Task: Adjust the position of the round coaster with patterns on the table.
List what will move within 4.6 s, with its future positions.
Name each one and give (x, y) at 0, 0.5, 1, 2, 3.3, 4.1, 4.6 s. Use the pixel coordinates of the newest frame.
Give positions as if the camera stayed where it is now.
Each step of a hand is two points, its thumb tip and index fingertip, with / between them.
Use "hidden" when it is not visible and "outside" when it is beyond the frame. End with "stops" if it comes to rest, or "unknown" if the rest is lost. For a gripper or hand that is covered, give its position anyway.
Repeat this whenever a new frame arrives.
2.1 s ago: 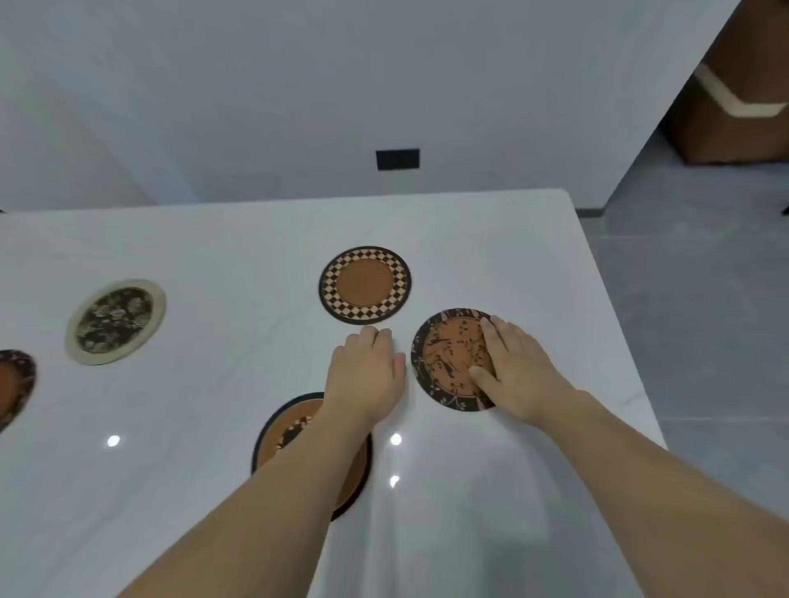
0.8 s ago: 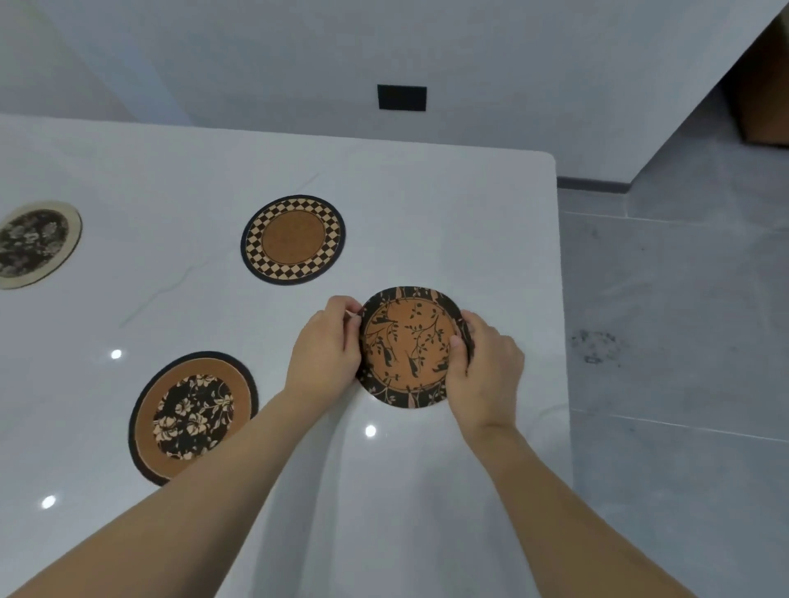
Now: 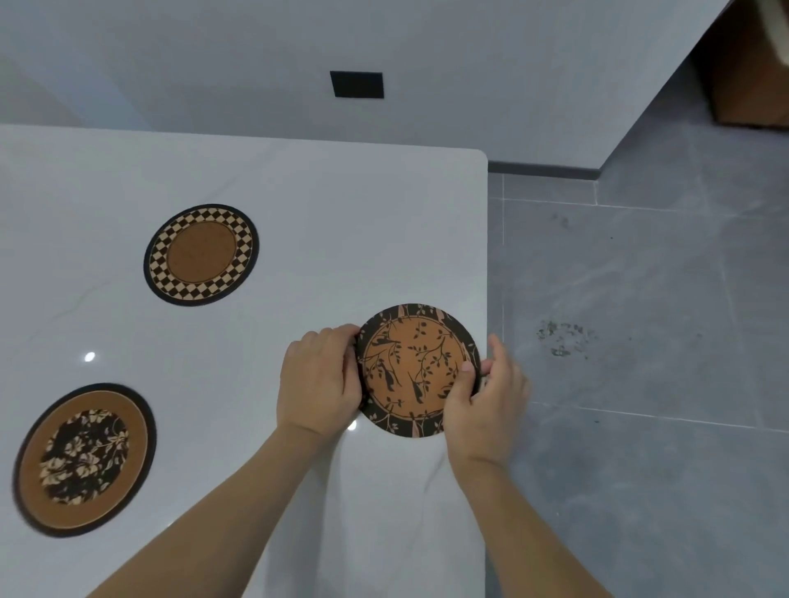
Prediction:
brown coaster with bird and branch pattern: (417, 370) (421, 369) (424, 369) (419, 370) (371, 397) stops
brown-ringed coaster with black floral center: (84, 459) (84, 459) (84, 459) (84, 459) (89, 458) (110, 525) (109, 597)
left hand: (347, 345)/(361, 337) (352, 348)/(364, 339) (351, 349)/(364, 337) (350, 350)/(360, 336) (28, 444)/(30, 423) (21, 501)/(40, 499) (19, 585)/(31, 585)
right hand: (467, 362)/(490, 338) (473, 361)/(498, 338) (477, 360)/(490, 345) (478, 363)/(488, 345) (128, 420)/(138, 428) (148, 465)/(158, 451) (142, 528)/(154, 514)

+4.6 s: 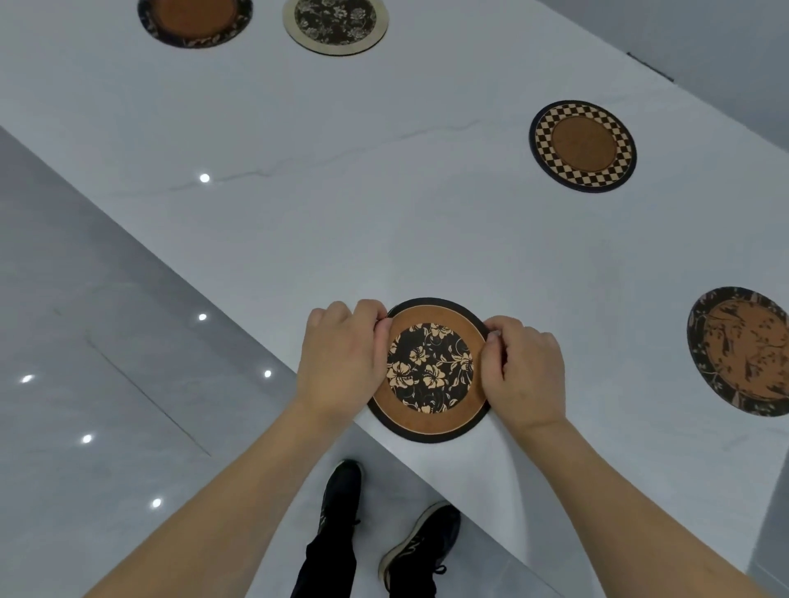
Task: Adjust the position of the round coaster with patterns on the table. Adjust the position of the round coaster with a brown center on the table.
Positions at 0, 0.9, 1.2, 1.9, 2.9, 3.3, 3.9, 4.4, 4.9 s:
brown-ringed coaster with black floral center: (429, 369) (426, 383) (425, 384) (424, 383) (421, 387) (421, 387) hidden hidden hidden
left hand: (382, 315)/(378, 321) (379, 329)/(375, 338) (379, 331)/(374, 340) (376, 327)/(375, 333) (179, 234)/(143, 177) unknown
right hand: (494, 332)/(484, 329) (487, 349)/(485, 351) (488, 350)/(486, 354) (486, 351)/(484, 353) (338, 260)/(339, 176) outside outside outside outside

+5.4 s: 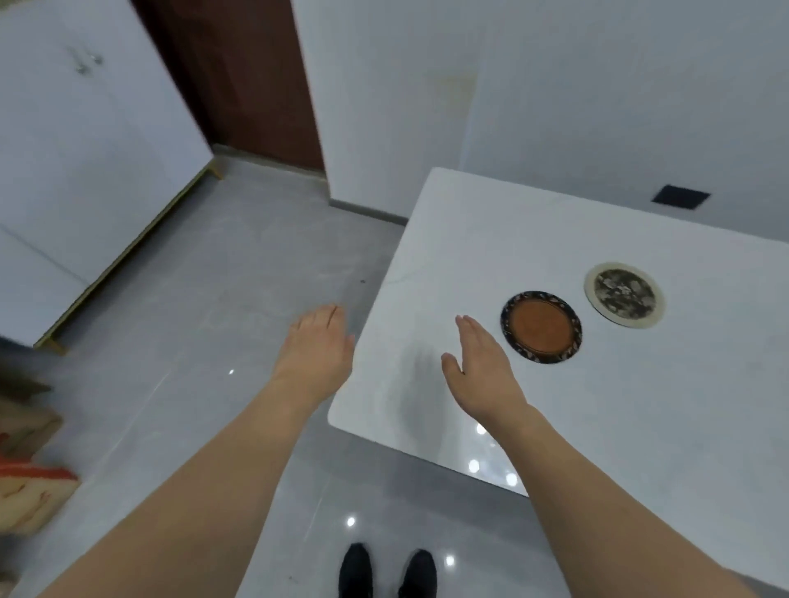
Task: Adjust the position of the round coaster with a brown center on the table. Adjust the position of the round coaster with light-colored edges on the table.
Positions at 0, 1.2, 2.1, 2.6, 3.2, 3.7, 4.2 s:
coaster with plain brown center and dark leafy rim: (541, 327) (540, 330) (459, 417) (456, 419) (457, 419) (453, 418) hidden
left hand: (347, 332)/(337, 307) (505, 317)/(509, 304) (416, 406)/(421, 397) (414, 408)/(421, 403) (415, 409)/(420, 381) (409, 376)/(395, 342) (109, 284)/(68, 244)
right hand: (448, 352)/(460, 316) (569, 348)/(585, 330) (503, 428)/(497, 426) (498, 432)/(495, 431) (499, 435)/(504, 412) (484, 406)/(494, 368) (208, 300)/(208, 246)

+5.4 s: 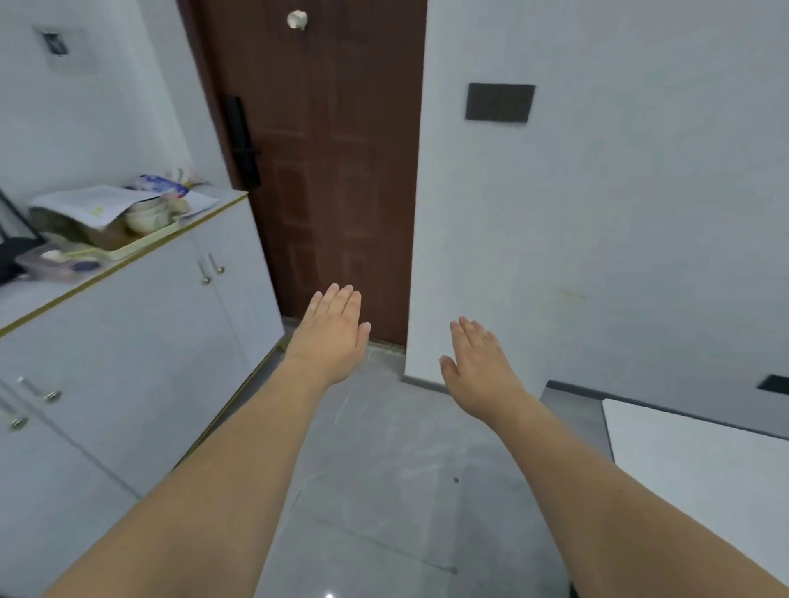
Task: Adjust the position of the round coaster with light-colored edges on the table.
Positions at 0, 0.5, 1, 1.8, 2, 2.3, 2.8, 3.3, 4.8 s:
left hand: (365, 319)/(353, 289) (417, 252)/(414, 233) (443, 229)/(442, 216) (567, 244)/(581, 240) (611, 248)/(628, 243) (679, 274)/(697, 273) (783, 290)/outside outside outside
right hand: (445, 352)/(456, 318) (471, 284)/(484, 266) (487, 250)/(501, 240) (585, 270)/(602, 270) (619, 278)/(641, 282) (683, 311)/(709, 318) (782, 324)/outside outside outside

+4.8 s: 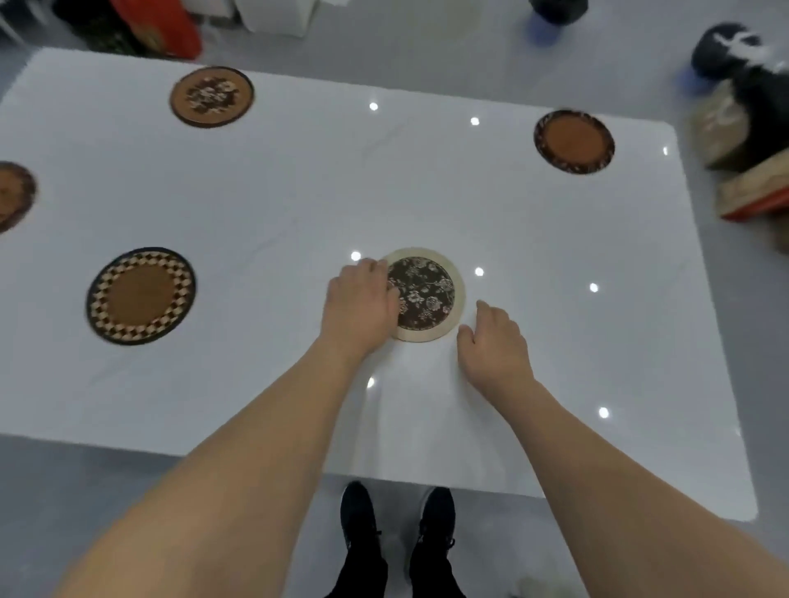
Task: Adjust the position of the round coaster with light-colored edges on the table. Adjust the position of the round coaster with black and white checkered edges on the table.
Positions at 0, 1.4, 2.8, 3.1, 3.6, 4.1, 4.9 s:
cream-edged coaster with dark floral center: (419, 293) (586, 393) (600, 444) (601, 446) (596, 438) (596, 438) hidden
left hand: (391, 289)/(381, 265) (541, 350)/(535, 361) (548, 402)/(535, 402) (552, 407)/(539, 404) (529, 380)/(520, 375) (304, 382)/(281, 350) outside
right hand: (468, 330)/(479, 310) (639, 377)/(624, 378) (646, 428)/(635, 417) (643, 428)/(632, 417) (639, 422)/(643, 397) (417, 377)/(410, 328) outside

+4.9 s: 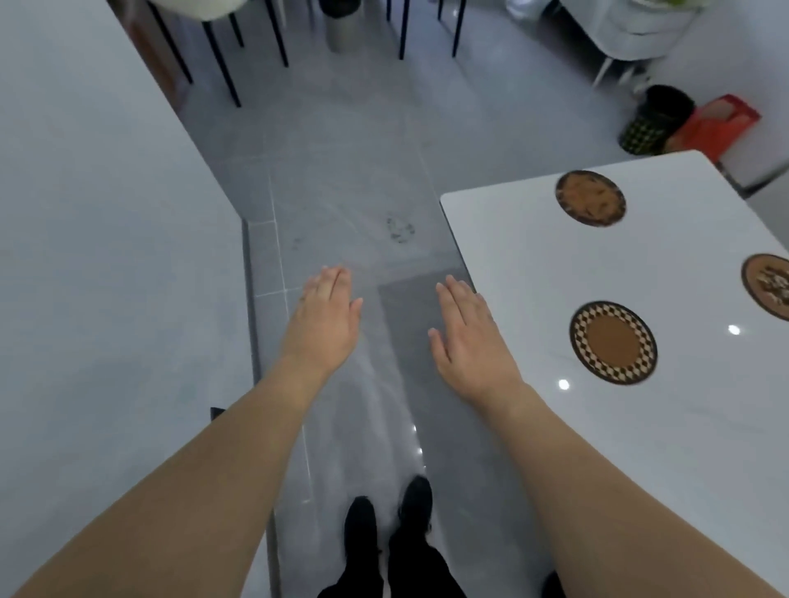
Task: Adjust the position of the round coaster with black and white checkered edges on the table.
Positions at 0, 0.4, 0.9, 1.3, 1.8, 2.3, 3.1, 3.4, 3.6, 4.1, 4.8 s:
coaster with checkered rim: (613, 342) (613, 342) (613, 342) (613, 342) (609, 345) (589, 351) (551, 360) (549, 361) (544, 365) (539, 366) (537, 367)
left hand: (356, 298)/(342, 272) (345, 204)/(333, 183) (423, 170)/(420, 154) (551, 237)/(558, 221) (592, 299)/(597, 290) (568, 301)/(564, 302) (536, 308)/(527, 309) (533, 308)/(529, 308) (530, 310)/(527, 311) (524, 310)/(526, 312) (523, 311)/(527, 312)
right hand: (436, 326)/(443, 281) (422, 218)/(428, 183) (477, 200)/(492, 179) (584, 291)/(609, 282) (645, 376)/(646, 384) (634, 384)/(645, 379) (597, 394)/(595, 388) (590, 391)/(592, 390) (583, 392)/(581, 395) (580, 391)/(572, 397) (577, 391)/(571, 398)

